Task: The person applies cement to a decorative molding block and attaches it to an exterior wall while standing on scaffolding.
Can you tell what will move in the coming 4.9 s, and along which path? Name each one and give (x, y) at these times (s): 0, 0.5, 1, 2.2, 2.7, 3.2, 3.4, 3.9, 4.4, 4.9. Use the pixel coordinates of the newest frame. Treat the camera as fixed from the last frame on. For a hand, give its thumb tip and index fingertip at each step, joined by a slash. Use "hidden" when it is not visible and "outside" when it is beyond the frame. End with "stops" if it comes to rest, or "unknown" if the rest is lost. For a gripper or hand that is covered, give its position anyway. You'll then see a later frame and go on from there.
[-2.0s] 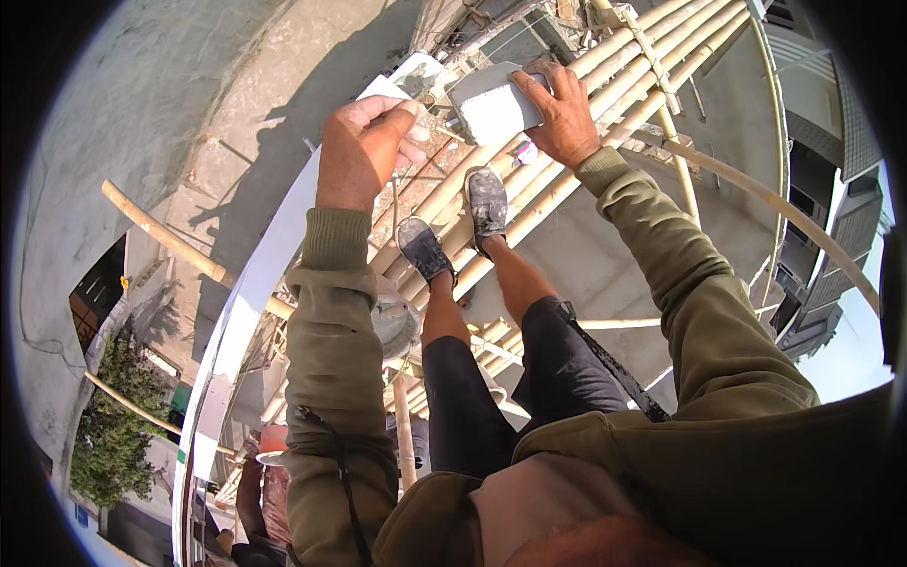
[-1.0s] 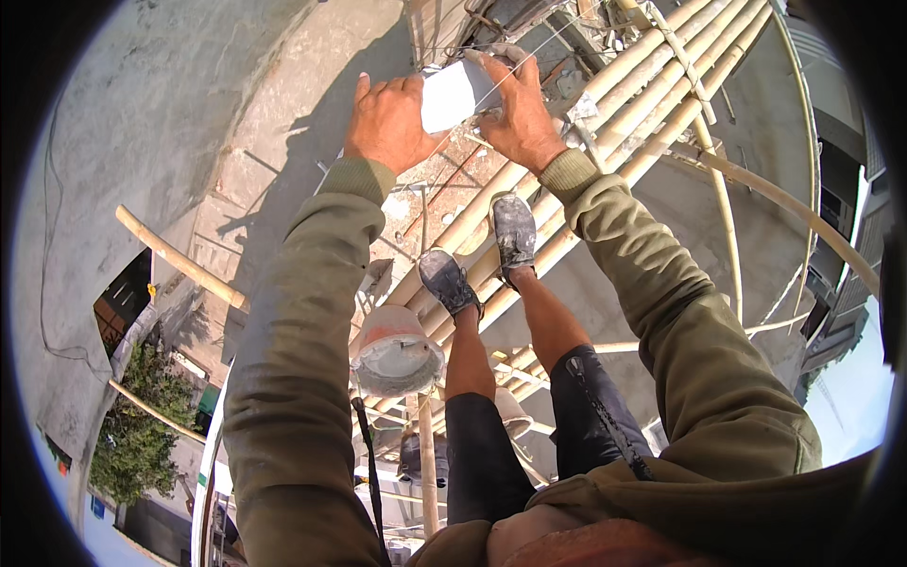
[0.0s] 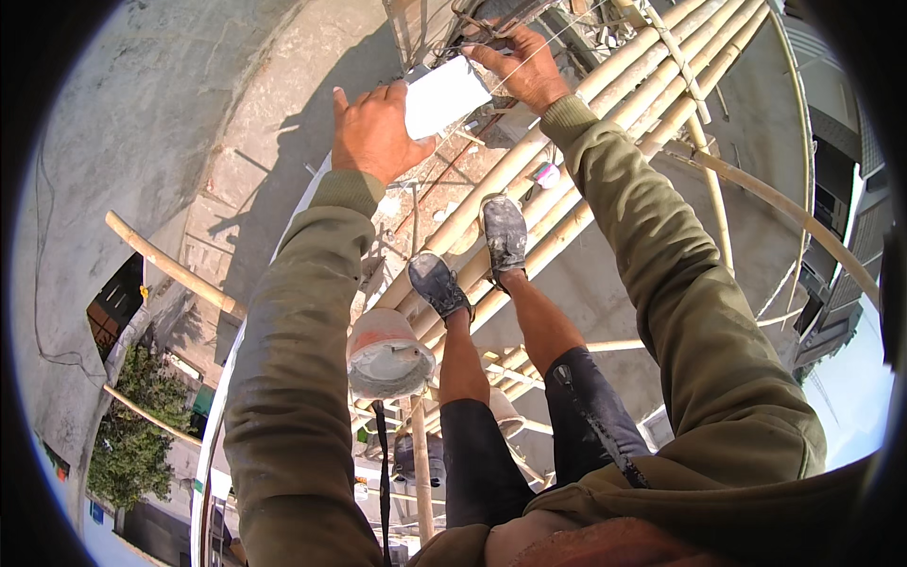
small white block: (446, 96) (427, 87) (426, 86) (418, 83) (415, 80) (404, 90) (409, 85) (415, 89) (417, 89) (407, 92)
thin bent metal wire: (475, 28) (465, 43) (462, 47) (447, 46) (430, 62) (430, 62) (430, 62) (430, 62) (430, 62) hidden
left hand: (426, 134)/(395, 86) (419, 124)/(382, 88) (419, 124)/(379, 89) (420, 123)/(370, 86) (422, 122)/(373, 87) (398, 103)/(399, 82) (421, 116)/(383, 76) (377, 103)/(368, 102) (377, 101)/(367, 99) (384, 98)/(360, 76)
right hand: (460, 50)/(467, 35) (463, 48)/(466, 34) (491, 50)/(471, 36) (475, 49)/(471, 37) (446, 87)/(471, 70) (440, 74)/(449, 63) (437, 77)/(458, 62) (443, 79)/(470, 76) (437, 85)/(469, 79) (471, 90)/(476, 67)

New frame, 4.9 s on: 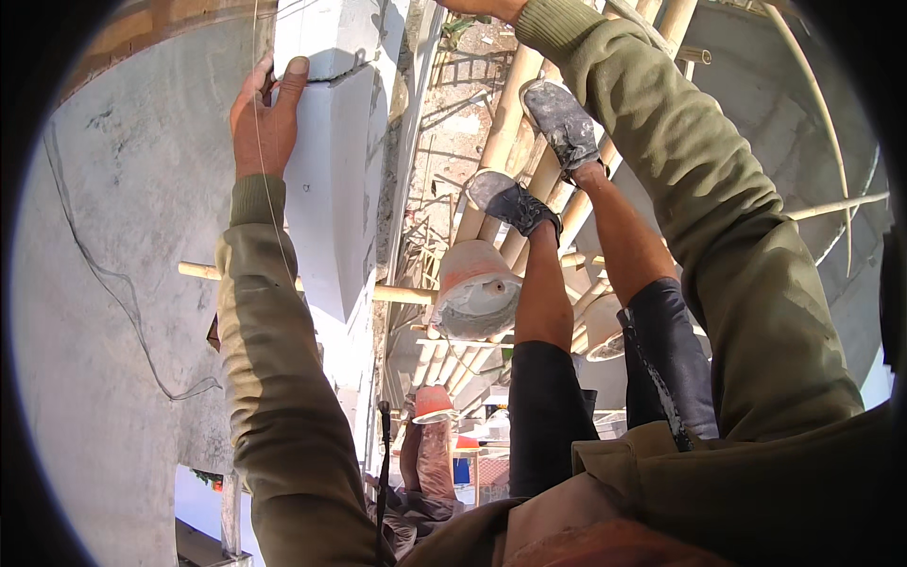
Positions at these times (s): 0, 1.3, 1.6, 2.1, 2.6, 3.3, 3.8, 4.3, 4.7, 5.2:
small white block: (329, 35) (340, 30) (332, 38) (334, 35) (336, 40) (335, 36) (343, 20) (339, 22) stops
thin bent metal wire: hidden hidden hidden hidden (370, 3) (384, 15) (374, 13) outside stops
left hand: (303, 59)/(280, 51) (319, 57)/(292, 58) (277, 80)/(274, 73) (280, 74)/(275, 71) (301, 66)/(307, 66) (302, 58)/(279, 27) (342, 17)/(295, 25) (337, 13)/(302, 27) (341, 11)/(299, 24) (338, 10)/(303, 19)
right hand: outside outside outside outside (407, 2)/outside (470, 16)/(448, 5) (424, 1)/(426, 4) outside outside outside

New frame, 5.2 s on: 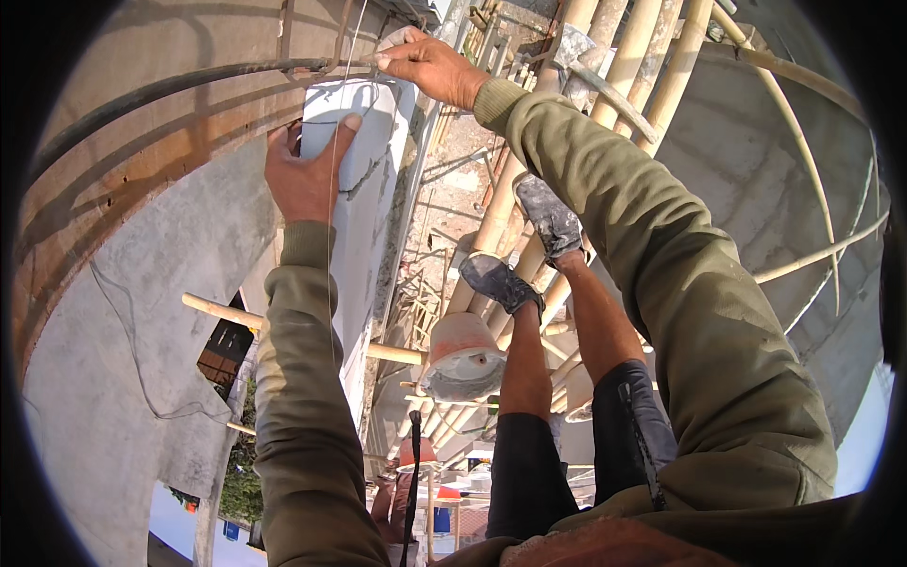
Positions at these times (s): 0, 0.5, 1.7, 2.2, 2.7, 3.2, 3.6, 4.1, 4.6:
thin bent metal wire: (371, 94) (362, 97) hidden hidden hidden hidden hidden hidden (348, 120)
left hand: (353, 118)/(321, 118) (354, 117)/(319, 122) (336, 186)/(320, 143) (369, 232)/(307, 209) (366, 233)/(331, 221) (373, 234)/(325, 221) (372, 207)/(310, 165) (353, 204)/(319, 157) (354, 221)/(317, 171)
right hand: (376, 66)/(376, 58) (378, 75)/(367, 61) (397, 142)/(357, 113) (374, 111)/(316, 122) (385, 111)/(320, 120) (383, 108)/(322, 121) (383, 112)/(307, 124) (624, 128)/(642, 108) (627, 115)/(634, 102)

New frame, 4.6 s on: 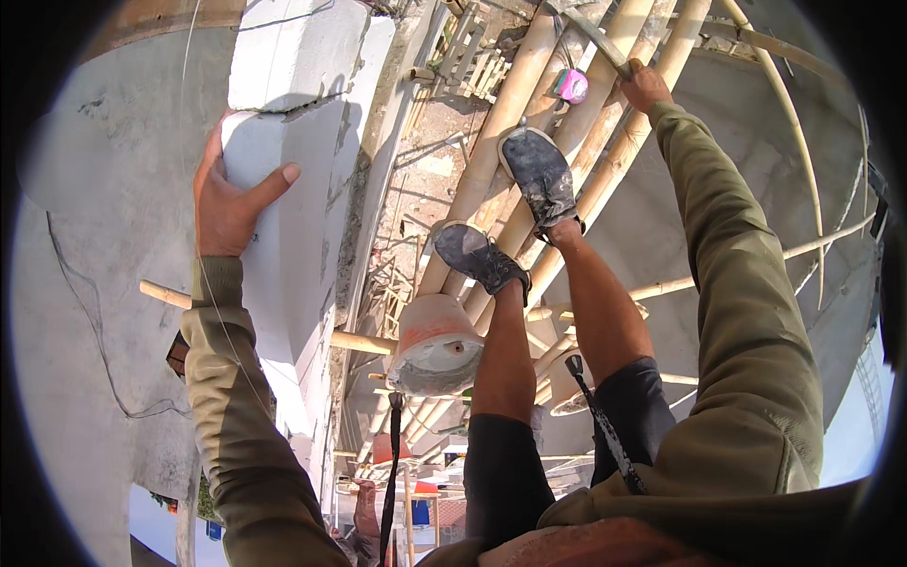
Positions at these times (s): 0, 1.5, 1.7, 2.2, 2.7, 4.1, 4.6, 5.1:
hatchet with wooden handle: (595, 35) (382, 179) (383, 177) (446, 148) (298, 162) (374, 23) (526, 78) (795, 302)
left hand: (294, 165)/(256, 110) (295, 169)/(248, 112) (295, 168)/(249, 114) (271, 187)/(229, 143) (266, 217)/(255, 186) (288, 88)/(265, 90) (196, 124)/(207, 115) (281, 519)/(270, 498)
right hand: (622, 78)/(629, 66) (369, 195)/(369, 195) (370, 192)/(371, 192) (492, 241)/(499, 191) (406, 188)/(406, 155) (457, 82)/(487, 57) (599, 172)/(607, 131) (799, 365)/(810, 347)

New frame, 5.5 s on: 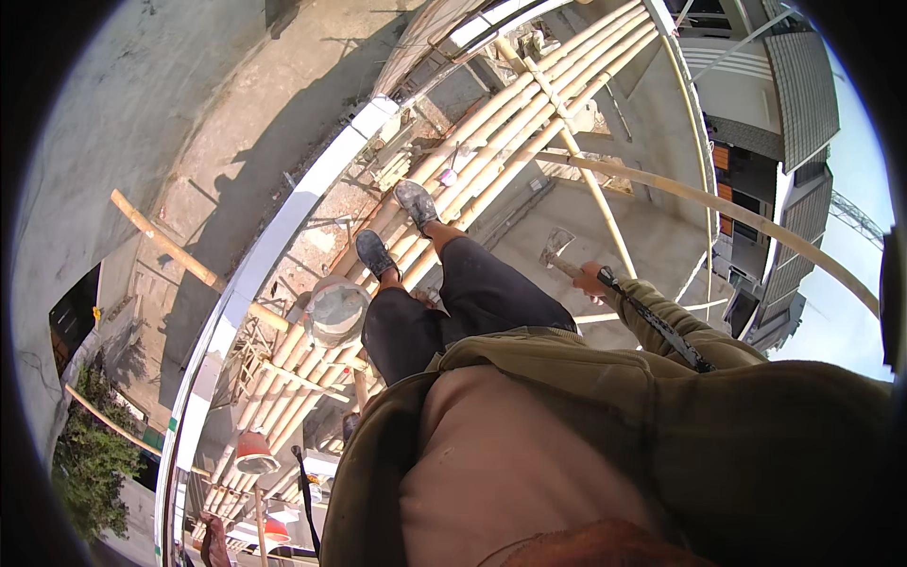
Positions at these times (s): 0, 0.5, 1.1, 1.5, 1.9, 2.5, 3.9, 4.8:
hatchet with wooden handle: (563, 259) (560, 192) (533, 163) (508, 175) (451, 155) (408, 122) (389, 127) (524, 204)
left hand: (370, 398)/(368, 388) (375, 355)/(371, 346) (403, 374)/(398, 366) (404, 287)/(395, 280) (377, 160)/(351, 144) (372, 136)/(356, 118) (372, 139)/(355, 121) (371, 257)/(366, 251)
right hand: (570, 283)/(580, 285) (569, 213)/(580, 212) (546, 181)/(555, 180) (526, 191)/(536, 186) (465, 176)/(474, 168) (413, 140)/(420, 134) (402, 145)/(412, 140) (532, 222)/(539, 216)

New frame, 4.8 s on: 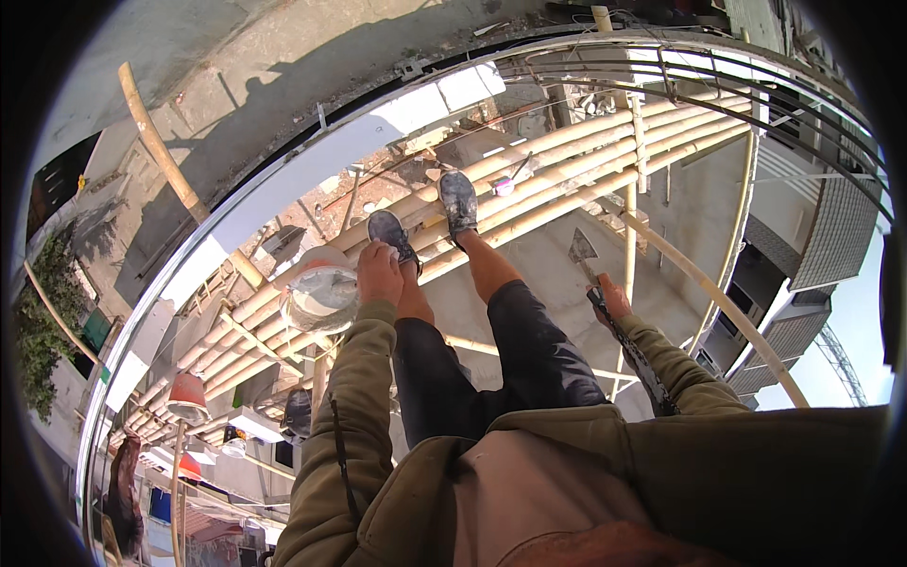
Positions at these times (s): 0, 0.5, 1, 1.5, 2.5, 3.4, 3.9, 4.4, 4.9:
hatchet with wooden handle: (587, 264) (601, 273) (532, 233) (392, 414) (454, 357) (439, 335) (443, 329) (447, 328) (453, 331)
cement trowel: hidden (330, 315) (330, 315) (330, 315) (333, 302) (275, 321) (178, 314) (193, 296) (232, 261)
left hand: (393, 258)/(390, 249) (322, 440)/(318, 433) (365, 445)/(356, 432) (423, 418)/(444, 380) (468, 361)/(460, 363) (452, 341)/(442, 337) (459, 339)/(450, 337) stops
right hand: (587, 288)/(596, 283) (585, 309)/(595, 301) (554, 270)/(563, 237) (436, 423)/(418, 395) (341, 281)/(337, 274) (299, 300)/(294, 280) (205, 291)/(192, 284) (217, 254)/(205, 259) (260, 236)/(243, 224)

